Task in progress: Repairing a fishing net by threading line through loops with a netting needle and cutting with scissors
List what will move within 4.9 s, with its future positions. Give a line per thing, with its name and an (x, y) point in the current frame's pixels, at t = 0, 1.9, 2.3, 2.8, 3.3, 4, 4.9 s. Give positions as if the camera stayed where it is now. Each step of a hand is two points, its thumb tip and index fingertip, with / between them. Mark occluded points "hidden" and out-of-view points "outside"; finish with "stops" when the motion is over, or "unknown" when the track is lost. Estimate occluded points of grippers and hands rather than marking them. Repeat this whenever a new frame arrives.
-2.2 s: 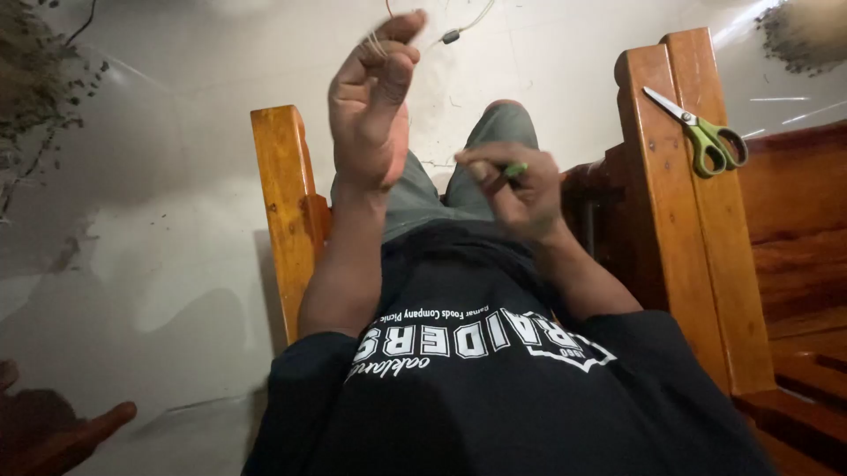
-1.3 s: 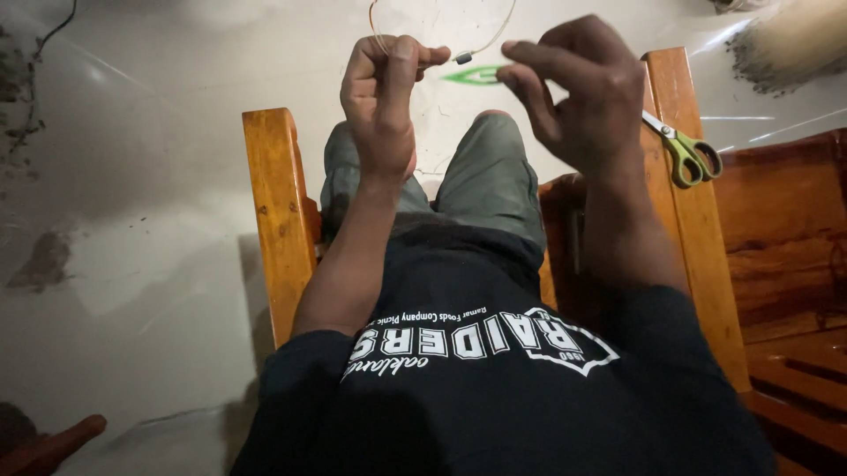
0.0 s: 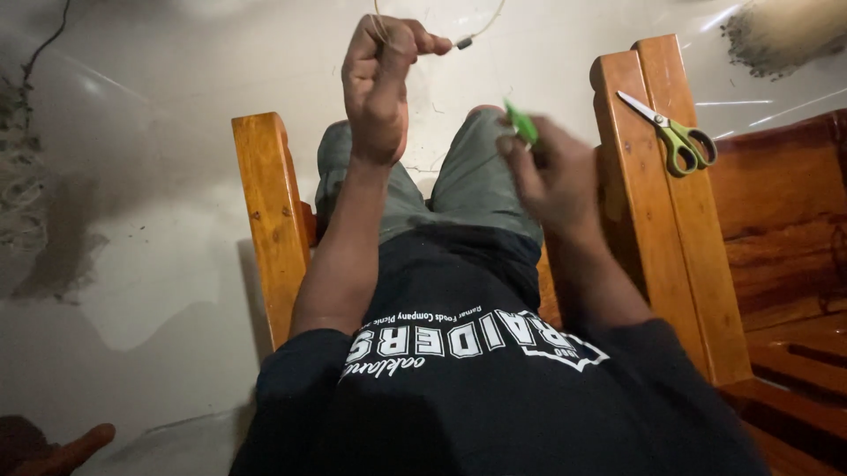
green plastic netting needle: (527, 130) (646, 86) (497, 173) (535, 175) (571, 33) (497, 94) (517, 170)
fishing net line with lead sinkers: (462, 44) (494, 42) (479, 42) (506, 43) (489, 62) (480, 66) (492, 44)
left hand: (407, 41)/(415, 48) (455, 46)/(458, 51) (445, 48)/(429, 55) (481, 72)/(459, 57) (430, 41)/(434, 64) (493, 83)/(503, 78) (457, 55)/(446, 60)
right hand: (506, 136)/(503, 126) (631, 143)/(657, 101) (475, 174)/(460, 165) (505, 180)/(489, 157) (521, 43)/(538, 29) (485, 116)/(503, 59) (494, 175)/(480, 168)

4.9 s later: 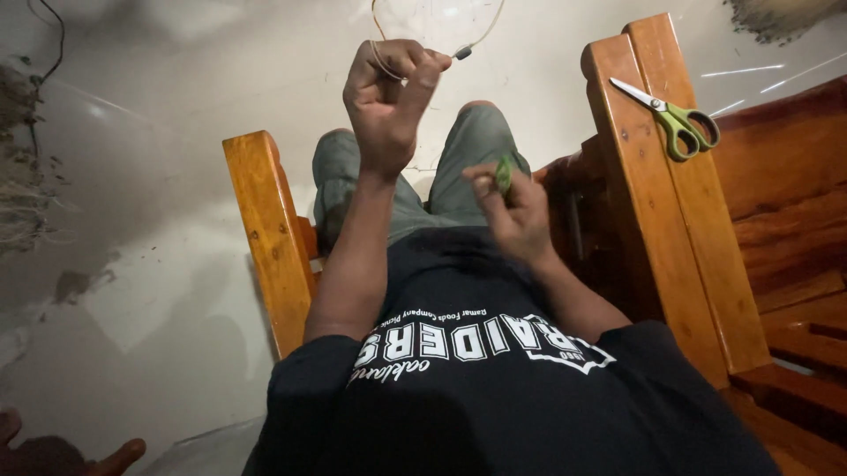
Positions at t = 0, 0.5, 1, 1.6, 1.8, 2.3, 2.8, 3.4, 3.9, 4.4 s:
green plastic netting needle: (504, 175) (582, 111) (638, 118) (602, 121) (598, 123) (536, 163) (641, 134) outside (811, 170) hidden
fishing net line with lead sinkers: (462, 53) (466, 38) (397, 34) (358, 36) (353, 34) (317, 24) (345, 18) (388, 29) (348, 29) (450, 19)
left hand: (427, 67)/(417, 73) (440, 48)/(421, 52) (377, 44)/(356, 47) (327, 47)/(310, 56) (323, 46)/(305, 54) (285, 25)/(264, 58) (310, 22)/(289, 57) (353, 34)/(333, 57) (316, 30)/(294, 68) (425, 44)/(411, 55)
right hand: (480, 181)/(467, 175) (546, 120)/(527, 119) (659, 93)/(653, 72) (619, 100)/(599, 85) (609, 107)/(589, 95) (525, 170)/(518, 159) (627, 142)/(604, 149) outside outside (794, 142)/(796, 158)

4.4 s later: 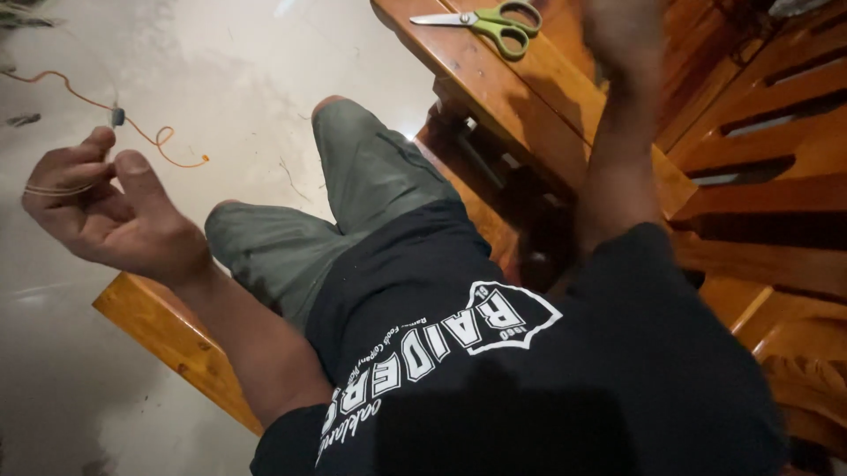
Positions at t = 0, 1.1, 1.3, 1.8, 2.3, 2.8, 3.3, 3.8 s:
green plastic netting needle: hidden outside (365, 21) (301, 58) (298, 62) (342, 12) (482, 28) (489, 42)
green-handled scissors: (486, 22) outside (362, 17) (298, 60) (295, 64) (326, 6) (458, 36) (478, 54)
fishing net line with lead sinkers: (118, 116) (128, 150) (155, 151) (161, 176) (162, 180) (152, 135) (203, 14) outside
left hand: (114, 156)/(104, 178) (125, 189)/(97, 193) (149, 196)/(123, 202) (162, 201)/(130, 202) (178, 200)/(145, 201) (139, 173)/(109, 173) (141, 33)/(160, 14) outside
right hand: outside (411, 23)/outside (351, 14)/outside (324, 30)/(253, 27) (297, 26)/(248, 29) (329, 16)/outside (464, 51)/(487, 41) (493, 67)/(487, 32)

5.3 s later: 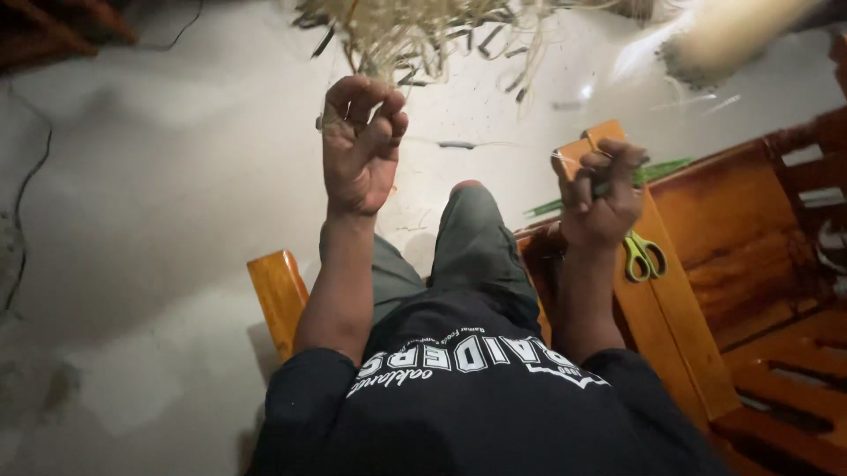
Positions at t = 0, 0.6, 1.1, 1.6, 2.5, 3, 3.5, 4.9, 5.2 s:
green plastic netting needle: (609, 186) (518, 154) (544, 150) (537, 134) (449, 188) (507, 199) (670, 196) (603, 155) (650, 137)
fishing net line with lead sinkers: (455, 144) (359, 151) (393, 141) (410, 118) (405, 169) (506, 119) (488, 115) (383, 160) (390, 169)
left hand: (383, 126)/(359, 87) (140, 170)/(148, 154) (184, 181)/(186, 172) (256, 177)/(228, 160) (411, 180)/(392, 159) (333, 116)/(387, 117) (281, 78)/(261, 58) (158, 166)/(160, 167) (125, 182)/(138, 158)
right hand: (638, 155)/(603, 145) (534, 116)/(504, 115) (567, 113)/(538, 108) (533, 122)/(525, 85) (428, 173)/(414, 150) (513, 179)/(489, 179) (697, 185)/(711, 160) (637, 120)/(621, 108) (675, 119)/(670, 142)

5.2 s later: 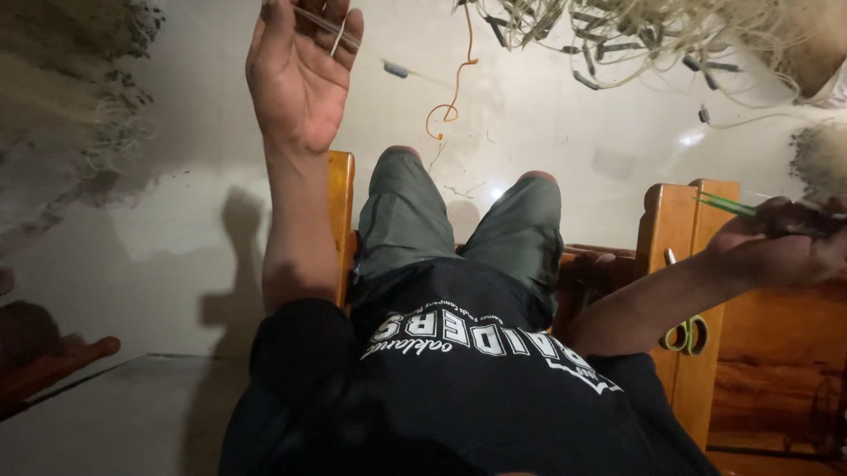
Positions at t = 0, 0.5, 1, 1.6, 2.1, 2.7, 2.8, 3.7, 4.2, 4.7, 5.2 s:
green plastic netting needle: (801, 222) (781, 181) (764, 169) (725, 155) (606, 187) (771, 281) (727, 241) (514, 208) (669, 333) (654, 289) (629, 267)
fishing net line with lead sinkers: (529, 126) (524, 91) (522, 82) (572, 87) (549, 176) (578, 114) (539, 115) (450, 181) (575, 252) (575, 229) (532, 216)
left hand: (282, 8)/outside (281, 22)/(293, 24) (228, 19)/(241, 4) (367, 81)/(373, 80) (523, 139)/(529, 154) (449, 17)/outside (415, 30)/(421, 2) (414, 173)/(427, 173) (544, 172)/(607, 174) (475, 185)/(460, 147) (435, 194)/(414, 184)
right hand: (844, 217)/(820, 237) (829, 156)/(803, 157) (814, 138)/(800, 124) (735, 130)/(740, 119) (597, 165)/(573, 144) (738, 237)/(788, 219) (729, 201)/(748, 187) (560, 169)/(484, 154) (645, 292)/(627, 286) (675, 251)/(675, 244) (636, 231)/(632, 219)

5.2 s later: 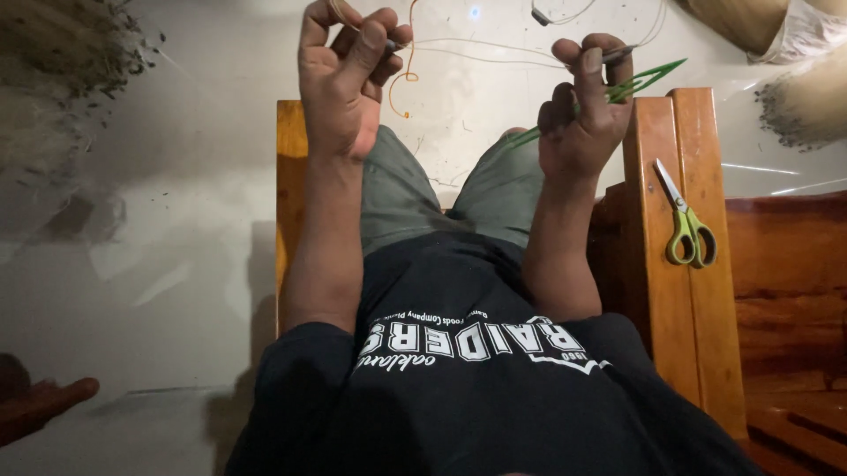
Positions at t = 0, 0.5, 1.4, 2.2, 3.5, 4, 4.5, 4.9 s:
green plastic netting needle: (596, 103) (553, 111) (771, 157) (633, 92) (616, 91) (655, 126) (697, 106) (684, 116)
fishing net line with lead sinkers: (483, 50) (518, 68) outside (440, 1) (505, 50) (608, 43) (628, 16) (591, 28)
left hand: (376, 26)/(355, 26) (509, 75)/(494, 66) outside outside (445, 53)/(433, 33) outside unknown
right hand: (594, 54)/(588, 47) (590, 75)/(514, 54) (833, 128)/(825, 81) (671, 44)/(643, 31) (662, 28)/(635, 13) (647, 72)/(637, 20) (741, 61)/(737, 12) (706, 79)/(740, 30)

